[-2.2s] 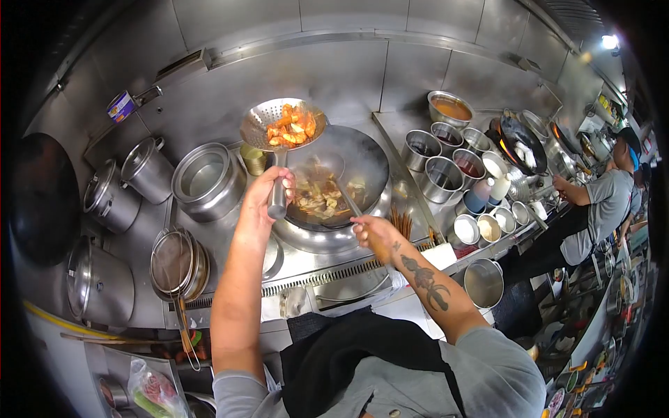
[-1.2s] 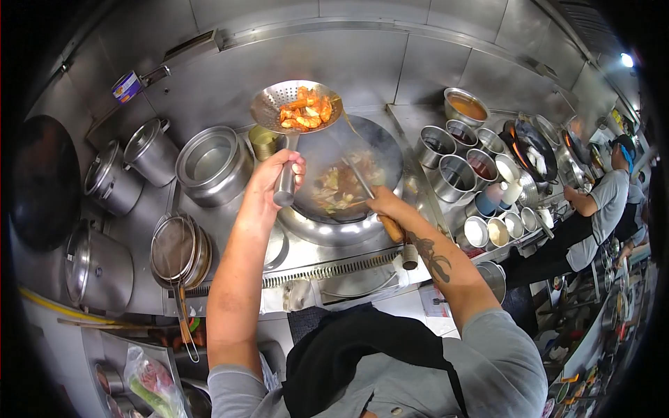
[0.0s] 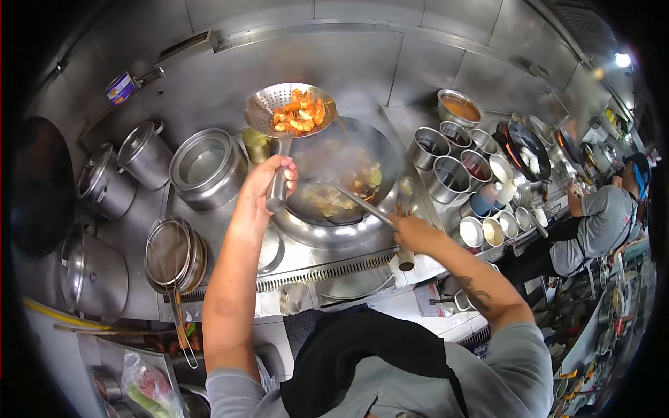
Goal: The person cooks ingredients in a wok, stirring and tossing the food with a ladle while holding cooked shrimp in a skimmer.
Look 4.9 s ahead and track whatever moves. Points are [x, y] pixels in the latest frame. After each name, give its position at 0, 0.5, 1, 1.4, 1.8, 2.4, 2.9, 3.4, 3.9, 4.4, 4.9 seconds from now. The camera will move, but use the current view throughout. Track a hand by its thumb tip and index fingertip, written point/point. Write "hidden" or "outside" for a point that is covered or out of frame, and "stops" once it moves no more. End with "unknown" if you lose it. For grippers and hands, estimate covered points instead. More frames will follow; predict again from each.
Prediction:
perforated metal skimmer with shrimp: [290, 115] [287, 116] [285, 118] [290, 114] [284, 125] [282, 149] [282, 138] [282, 136] [278, 138] [277, 142] [274, 155]
steel ladle with wooden handle: [362, 203] [349, 192] [397, 197] [371, 196] [368, 200] [393, 189] [367, 191] [360, 199] [358, 211] [365, 226] [397, 182]
left hand: [289, 159]/[290, 161] [286, 161]/[285, 165] [286, 162]/[287, 163] [290, 158]/[291, 160] [286, 168]/[286, 172] [288, 192]/[287, 196] [287, 182]/[286, 186] [286, 179]/[285, 183] [282, 181]/[283, 186] [282, 184]/[282, 189] [283, 196]/[281, 200]
right hand: [400, 232]/[392, 217] [354, 205]/[353, 207] [414, 233]/[407, 224] [387, 232]/[384, 227] [383, 214]/[375, 216] [408, 210]/[403, 211] [376, 215]/[377, 216] [376, 219]/[376, 220] [384, 227]/[374, 230] [395, 242]/[381, 244] [424, 209]/[407, 209]

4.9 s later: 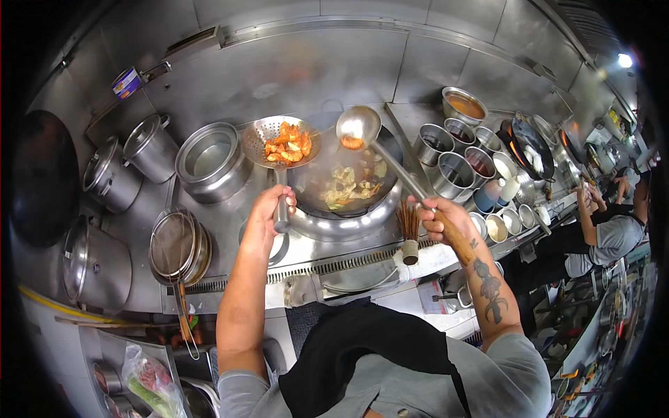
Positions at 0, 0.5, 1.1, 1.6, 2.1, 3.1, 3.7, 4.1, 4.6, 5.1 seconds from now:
perforated metal skimmer with shrimp: [280, 146] [301, 149] [301, 116] [285, 71] [276, 134] [305, 153] [247, 235] [258, 242] stops
steel ladle with wooden handle: [400, 173] [380, 142] [409, 142] [409, 207] [371, 152] [361, 87] [426, 211] [397, 177] [392, 188] [412, 193]
left hand: [288, 187]/[287, 191] [304, 189]/[303, 194] [301, 158]/[303, 162] [291, 102]/[292, 109] [281, 181]/[282, 186] [306, 202]/[308, 203] [255, 293]/[257, 282] [264, 300]/[262, 297] [495, 287]/[500, 259] [316, 294]/[298, 273]
right hand: [427, 201]/[410, 201] [402, 179]/[391, 174] [420, 181]/[413, 175] [442, 228]/[423, 229] [392, 157]/[375, 161] [390, 135]/[386, 133] [471, 247]/[459, 226] [415, 215]/[415, 203] [395, 206]/[392, 203] [425, 221]/[421, 211]

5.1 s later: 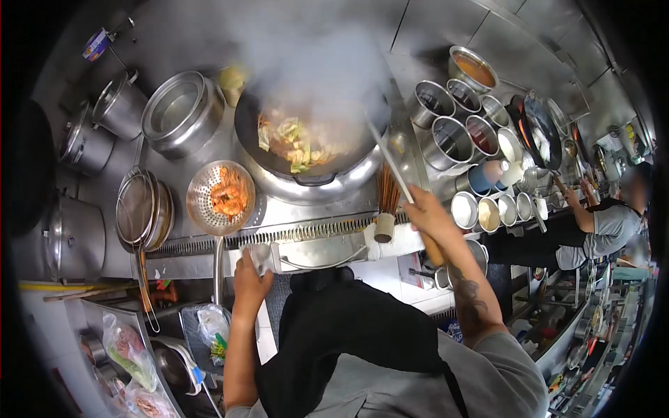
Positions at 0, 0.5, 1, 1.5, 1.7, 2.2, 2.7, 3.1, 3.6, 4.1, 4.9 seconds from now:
perforated metal skimmer with shrimp: [221, 202] [221, 202] [221, 202] [221, 202] [221, 202] [221, 202] [222, 204] [192, 163] [257, 123] [270, 113] [229, 45]
steel ladle with wooden handle: [391, 165] [368, 166] [369, 178] [388, 140] [388, 106] [357, 80] [361, 85] [383, 60] [360, 63] [359, 107] [349, 146]
white cloth: [258, 257] [254, 254] [240, 261] [238, 270] [235, 269] [213, 282] [223, 269] [188, 262] [248, 195] [261, 189] [199, 117]
left hand: [269, 272]/[250, 247] [260, 265]/[242, 249] [240, 267]/[245, 254] [234, 269]/[244, 259] [228, 266]/[233, 260] [206, 282]/[213, 276] [218, 270]/[228, 262] [180, 264]/[193, 249] [244, 192]/[257, 188] [255, 183]/[269, 182] [189, 106]/[212, 99]
right hand: [402, 203]/[401, 188] [395, 196]/[384, 196] [395, 197]/[379, 195] [418, 175]/[397, 170] [433, 157]/[402, 147] [413, 138]/[384, 127] [412, 123]/[377, 116] [448, 107]/[400, 97] [431, 126]/[387, 114] [384, 181]/[375, 167] [366, 171]/[362, 163]

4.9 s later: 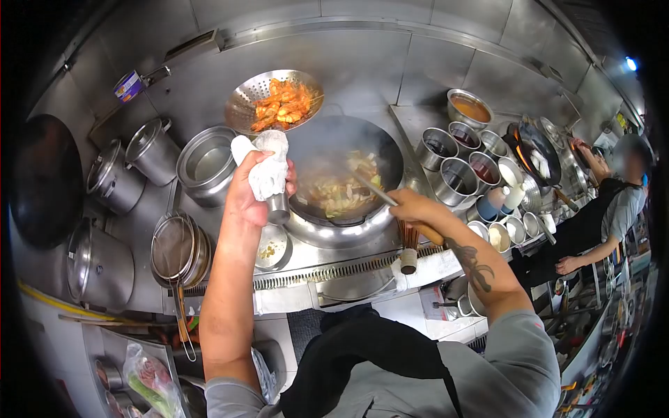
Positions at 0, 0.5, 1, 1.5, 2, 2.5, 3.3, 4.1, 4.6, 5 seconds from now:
perforated metal skimmer with shrimp: [275, 107] [292, 112] [279, 141] [249, 198] [259, 246] stops
steel ladle with wooden handle: [376, 190] [359, 206] [407, 178] [356, 203] [387, 177] [396, 197] [397, 198] [400, 200] [414, 225] [398, 199]
black wok with stir-fry: [340, 171] [340, 171] [340, 171] [340, 171] [340, 171] [340, 171] [337, 169] [347, 192] [347, 180] [347, 187]
white cloth: [266, 164] [277, 169] [261, 212] [238, 276] [259, 307] [263, 309] [340, 224] [354, 278] [345, 238] [352, 270]
left hand: [265, 154]/[281, 151] [277, 159]/[294, 158] [261, 206]/[276, 200] [237, 273]/[249, 262] [260, 306]/[267, 298] [262, 298]/[263, 293] [343, 213]/[344, 214] [355, 261]/[359, 262] [346, 228]/[349, 229] [352, 255]/[356, 255]
right hand: [391, 209]/[387, 203] [382, 226]/[377, 213] [417, 199]/[414, 186] [389, 231]/[382, 216] [390, 195]/[389, 187] [433, 218]/[422, 200] [443, 227]/[433, 206] [442, 232]/[430, 209] [464, 251]/[448, 229] [441, 230]/[429, 207]

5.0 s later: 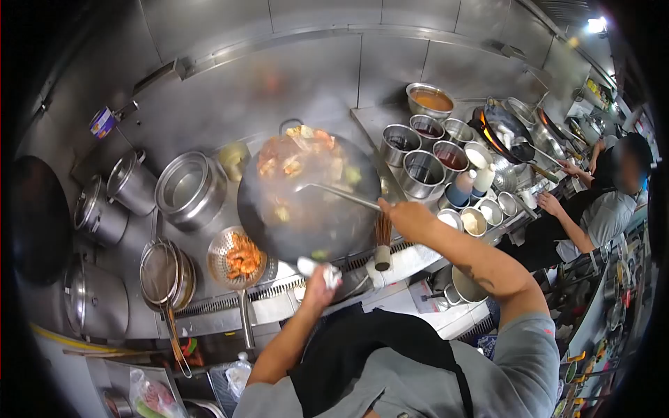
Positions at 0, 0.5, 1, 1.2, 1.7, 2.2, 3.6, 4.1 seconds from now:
steel ladle with wooden handle: [353, 199] [377, 169] [306, 195] [334, 193] [334, 189] [337, 190] [338, 199] [334, 208]
black wok with stir-fry: [308, 194] [301, 178] stops
white cloth: [324, 273] [305, 233] [306, 232] [306, 232] [307, 232] [304, 238] [270, 325] [240, 328]
left hand: [322, 259]/[326, 258] [306, 222]/[309, 223] [308, 222]/[311, 223] [309, 222]/[312, 222] [302, 219]/[312, 222] [290, 224]/[308, 227] [267, 319]/[268, 317] [236, 321]/[240, 318]
right hand: [400, 222]/[386, 201] [401, 197]/[396, 181] [336, 216]/[332, 202] [356, 214]/[351, 197] [346, 215]/[344, 208] [346, 215]/[345, 209] [353, 223]/[350, 219] [356, 225]/[348, 226]

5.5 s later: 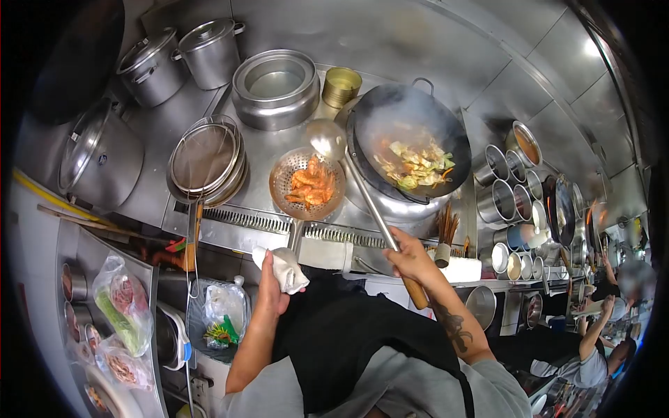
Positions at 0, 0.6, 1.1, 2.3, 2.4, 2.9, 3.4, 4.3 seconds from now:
steel ladle with wooden handle: [367, 200] [441, 184] [443, 183] [443, 188] [452, 185] [435, 166] [469, 194] [488, 234]
black wok with stir-fry: [409, 142] [409, 142] [409, 142] [410, 144] [409, 144] [411, 143] [416, 159] [421, 166]
white cloth: [284, 270] [360, 261] [358, 273] [407, 198] [407, 199] [406, 197] [421, 220] [418, 225]
left hand: [263, 253]/[289, 255] [344, 239]/[365, 249] [341, 253]/[362, 260] [414, 188]/[414, 190] [413, 188]/[413, 190] [415, 187]/[415, 190] [426, 206]/[429, 207] [426, 211]/[428, 213]
right hand: [388, 252]/[389, 230] [444, 202]/[442, 197] [452, 205]/[449, 195] [463, 226]/[463, 206] [468, 221]/[468, 202] [454, 206]/[452, 194] [495, 237]/[492, 214] [509, 270]/[505, 242]

